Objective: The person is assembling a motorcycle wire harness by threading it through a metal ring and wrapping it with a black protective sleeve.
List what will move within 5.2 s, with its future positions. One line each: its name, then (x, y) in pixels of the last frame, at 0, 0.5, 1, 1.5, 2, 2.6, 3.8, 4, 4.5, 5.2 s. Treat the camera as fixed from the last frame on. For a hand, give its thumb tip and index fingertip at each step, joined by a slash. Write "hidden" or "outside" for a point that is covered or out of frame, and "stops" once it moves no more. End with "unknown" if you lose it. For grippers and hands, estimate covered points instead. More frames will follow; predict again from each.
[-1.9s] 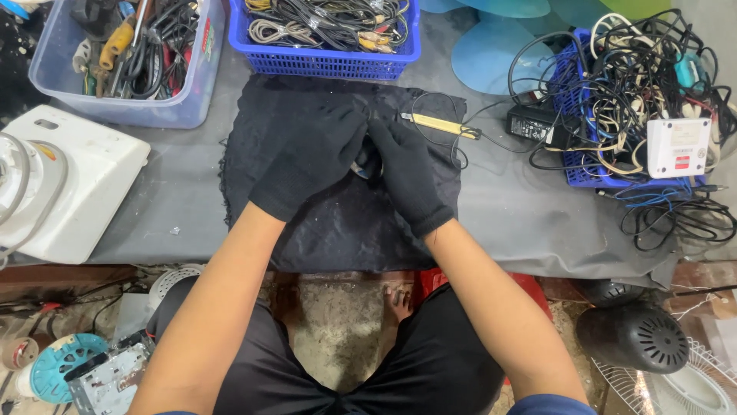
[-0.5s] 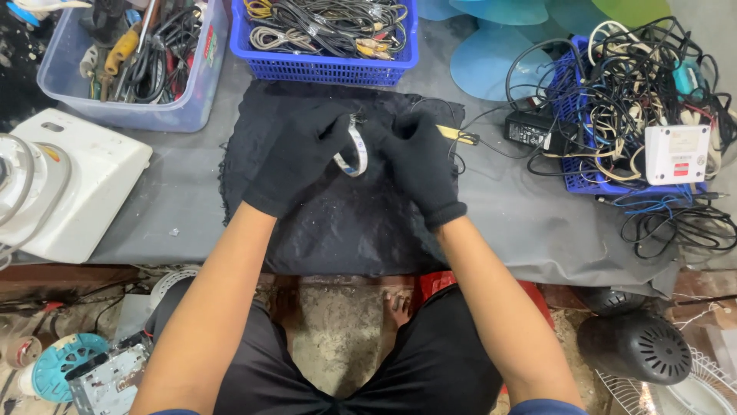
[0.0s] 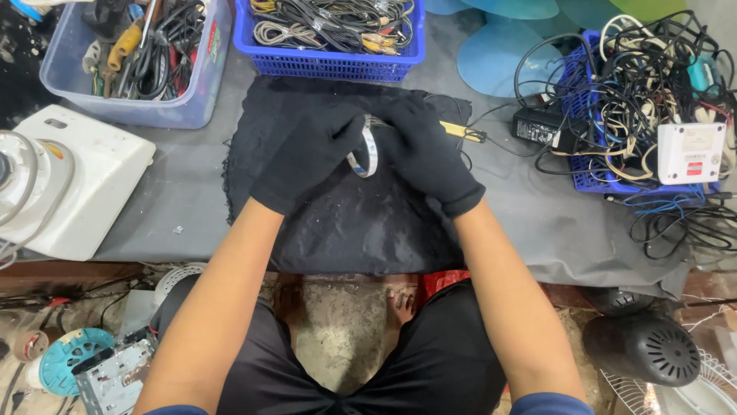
roll of clear tape: (363, 150) (364, 156) (359, 156) (354, 158) (359, 127) (370, 132) (385, 97) (385, 88) (376, 74) (381, 109)
coiled thin dark cable bundle: (378, 122) (384, 126) (368, 121) (365, 123) hidden hidden (389, 128) (390, 130) (382, 125) (362, 110)
left hand: (368, 114)/(361, 133) (376, 118)/(358, 134) (376, 117)/(368, 116) (372, 115)/(363, 137) (372, 110)/(361, 88) (380, 110)/(366, 99) (378, 123)/(373, 120) (374, 124)/(372, 120) (366, 112)/(360, 107) (360, 104)/(367, 108)
right hand: (369, 130)/(366, 104) (362, 137)/(372, 109) (366, 125)/(361, 107) (379, 130)/(363, 116) (385, 134)/(373, 108) (377, 120)/(375, 105) (387, 100)/(379, 107) (380, 91)/(378, 110) (375, 96)/(380, 111) (363, 112)/(369, 111)

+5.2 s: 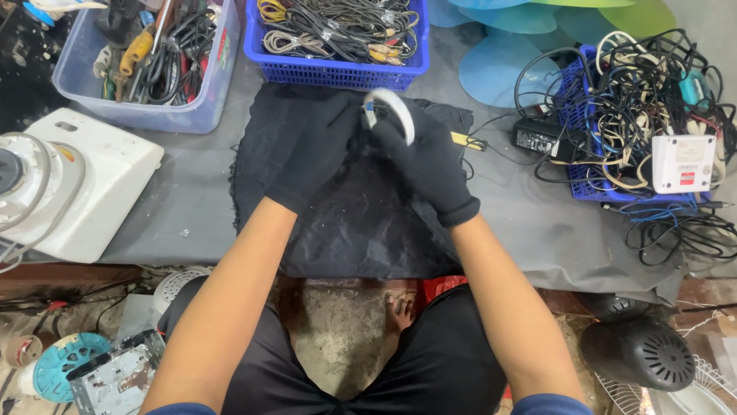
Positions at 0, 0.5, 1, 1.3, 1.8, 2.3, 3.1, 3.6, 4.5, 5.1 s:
roll of clear tape: (389, 116) (374, 136) (378, 136) (370, 146) (385, 144) (392, 90) (361, 140) (373, 141) (380, 143) (385, 92)
coiled thin dark cable bundle: (368, 118) (379, 106) (380, 109) (386, 123) (396, 146) (398, 130) (376, 112) (382, 106) (388, 121) (392, 129)
left hand: (367, 112)/(373, 116) (372, 107)/(372, 116) (366, 103)/(376, 114) (379, 105)/(379, 117) (396, 119)/(390, 126) (380, 123)/(380, 121) (369, 98)/(369, 126) (374, 111)/(371, 114) (377, 111)/(387, 117) (384, 122)/(383, 124)
right hand: (372, 119)/(377, 119) (368, 121)/(366, 129) (370, 123)/(393, 132) (410, 87)/(411, 104) (373, 100)/(369, 101) (392, 91)/(388, 103) (370, 105)/(370, 89) (364, 126)/(367, 134) (386, 104)/(387, 135) (401, 91)/(394, 109)

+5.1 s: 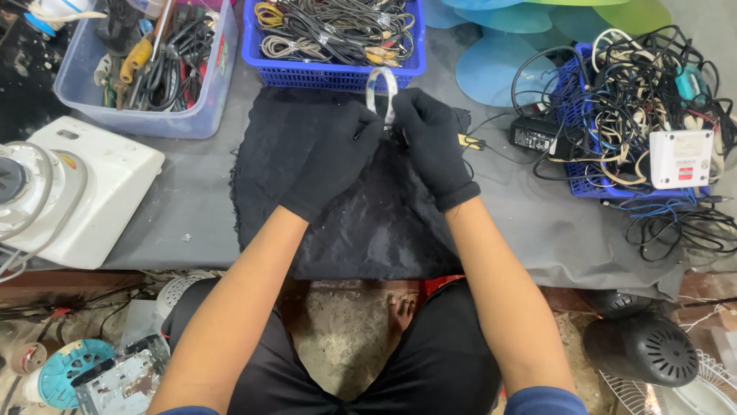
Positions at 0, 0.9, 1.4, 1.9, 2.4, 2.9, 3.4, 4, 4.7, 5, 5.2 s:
roll of clear tape: (381, 96) (366, 125) (357, 124) (360, 126) (361, 126) (372, 148) (388, 139) (385, 149) (379, 144) stops
coiled thin dark cable bundle: (389, 131) (379, 122) (370, 114) (370, 115) (370, 107) (385, 116) (379, 110) (384, 112) stops
yellow utility knife: (466, 141) (466, 141) (466, 141) (466, 141) (466, 141) (466, 141) (466, 141) (466, 141) (466, 141) (442, 133) (438, 133)
left hand: (381, 125)/(380, 127) (360, 116)/(360, 107) (347, 102)/(344, 96) (345, 97)/(350, 115) (353, 96)/(353, 117) (366, 110)/(381, 116) (383, 125)/(364, 90) (387, 136)/(380, 102) (367, 111)/(374, 116) (367, 102)/(367, 116) (371, 103)/(369, 118)
right hand: (397, 93)/(390, 111) (359, 131)/(352, 145) (364, 135)/(360, 154) (357, 142)/(353, 163) (377, 118)/(399, 89) (391, 119)/(386, 111) (396, 115)/(393, 115) (400, 111)/(396, 112) (433, 114)/(421, 103) (429, 136)/(430, 125) (427, 138)/(429, 126)

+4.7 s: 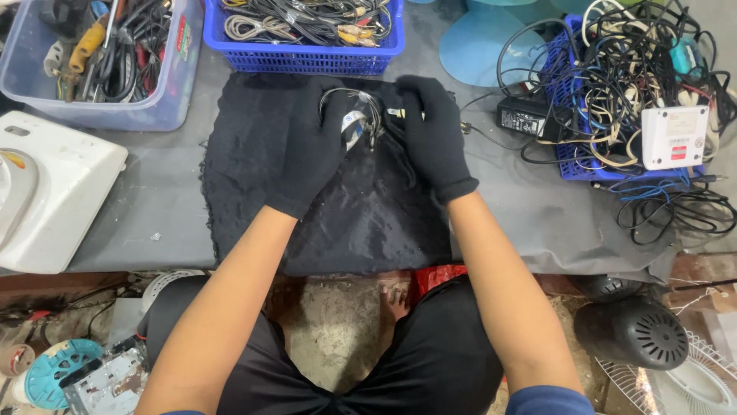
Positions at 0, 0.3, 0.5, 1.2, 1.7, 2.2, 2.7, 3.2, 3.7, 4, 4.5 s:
yellow utility knife: (426, 119) (415, 117) (413, 116) (420, 111) (427, 104) (432, 116) (438, 84) (450, 116) (460, 93) (431, 64) (392, 74)
left hand: (337, 94)/(346, 100) (338, 85)/(340, 100) (342, 86)/(342, 102) (359, 90)/(345, 90) (351, 90)/(347, 93) (360, 90)/(352, 91) (349, 108)/(353, 92) (351, 88)/(350, 89) (353, 89)/(348, 92) (345, 101)/(350, 93) (362, 100)/(357, 88)
right hand: (411, 96)/(399, 84) (412, 119)/(413, 108) (411, 122)/(413, 109) (413, 118)/(414, 108) (433, 114)/(428, 104) (439, 120)/(439, 115) (446, 100)/(445, 84) (444, 126)/(462, 135) (461, 110)/(468, 116) (399, 90)/(412, 77) (377, 101)/(375, 102)

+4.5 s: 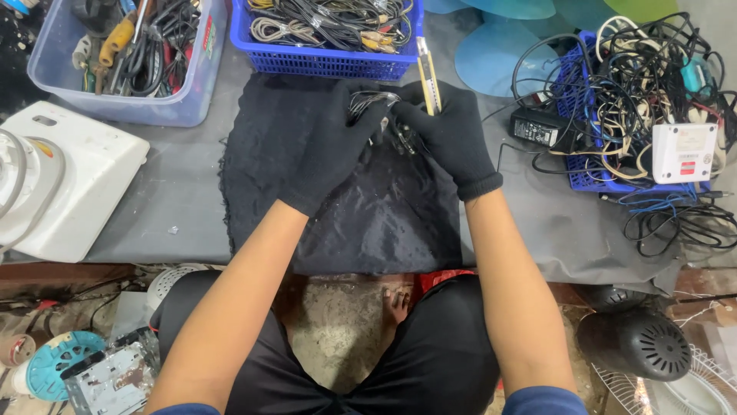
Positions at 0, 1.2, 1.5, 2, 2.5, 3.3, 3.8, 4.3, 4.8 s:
coiled thin dark cable bundle: (383, 106) (387, 107) (386, 106) (380, 103) (378, 102) (376, 99) (373, 95) (379, 98) (381, 102)
yellow utility knife: (428, 81) (425, 83) (427, 82) (444, 63) (416, 98) (391, 117) (424, 118) (396, 117) (393, 115)
left hand: (386, 104)/(381, 93) (377, 99)/(365, 120) (382, 107)/(370, 112) (364, 98)/(362, 115) (361, 97)/(362, 108) (360, 95)/(366, 108) (357, 91)/(357, 107) (368, 93)/(372, 108) (383, 103)/(370, 110)
right hand: (399, 106)/(397, 106) (392, 99)/(397, 92) (394, 101)/(400, 89) (437, 75)/(418, 70) (418, 108)/(407, 113) (397, 131)/(389, 97) (422, 127)/(417, 117) (395, 128)/(404, 126) (390, 122)/(396, 106)

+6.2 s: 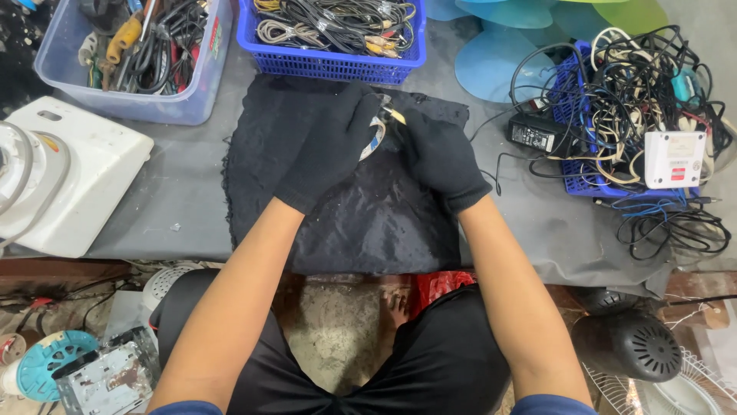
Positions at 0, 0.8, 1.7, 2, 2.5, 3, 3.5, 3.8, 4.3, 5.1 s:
roll of clear tape: (372, 138) (367, 133) (383, 135) (385, 135) (365, 127) (371, 123) (375, 141) (367, 141) stops
coiled thin dark cable bundle: (383, 104) (384, 98) (407, 107) (406, 107) (409, 99) (404, 96) (400, 95) (395, 90) (354, 94) (345, 99)
yellow utility knife: (397, 116) (438, 110) (437, 115) (436, 117) (436, 117) (436, 117) (436, 117) (436, 117) (436, 117) hidden
left hand: (374, 113)/(369, 115) (368, 100)/(361, 111) (403, 103)/(386, 120) (409, 100)/(393, 122) (405, 116)/(384, 96) (402, 125)/(381, 95) (408, 121)/(384, 77) (378, 124)/(344, 61) (344, 96)/(328, 68) (348, 95)/(341, 100)
right hand: (398, 138)/(401, 115) (437, 123)/(439, 100) (417, 106)/(415, 95) (402, 109)/(404, 96) (427, 92)/(427, 89) (421, 93)/(423, 90) (414, 92)/(414, 87) (414, 93)/(412, 84) (362, 94)/(357, 83) (343, 104)/(349, 99)

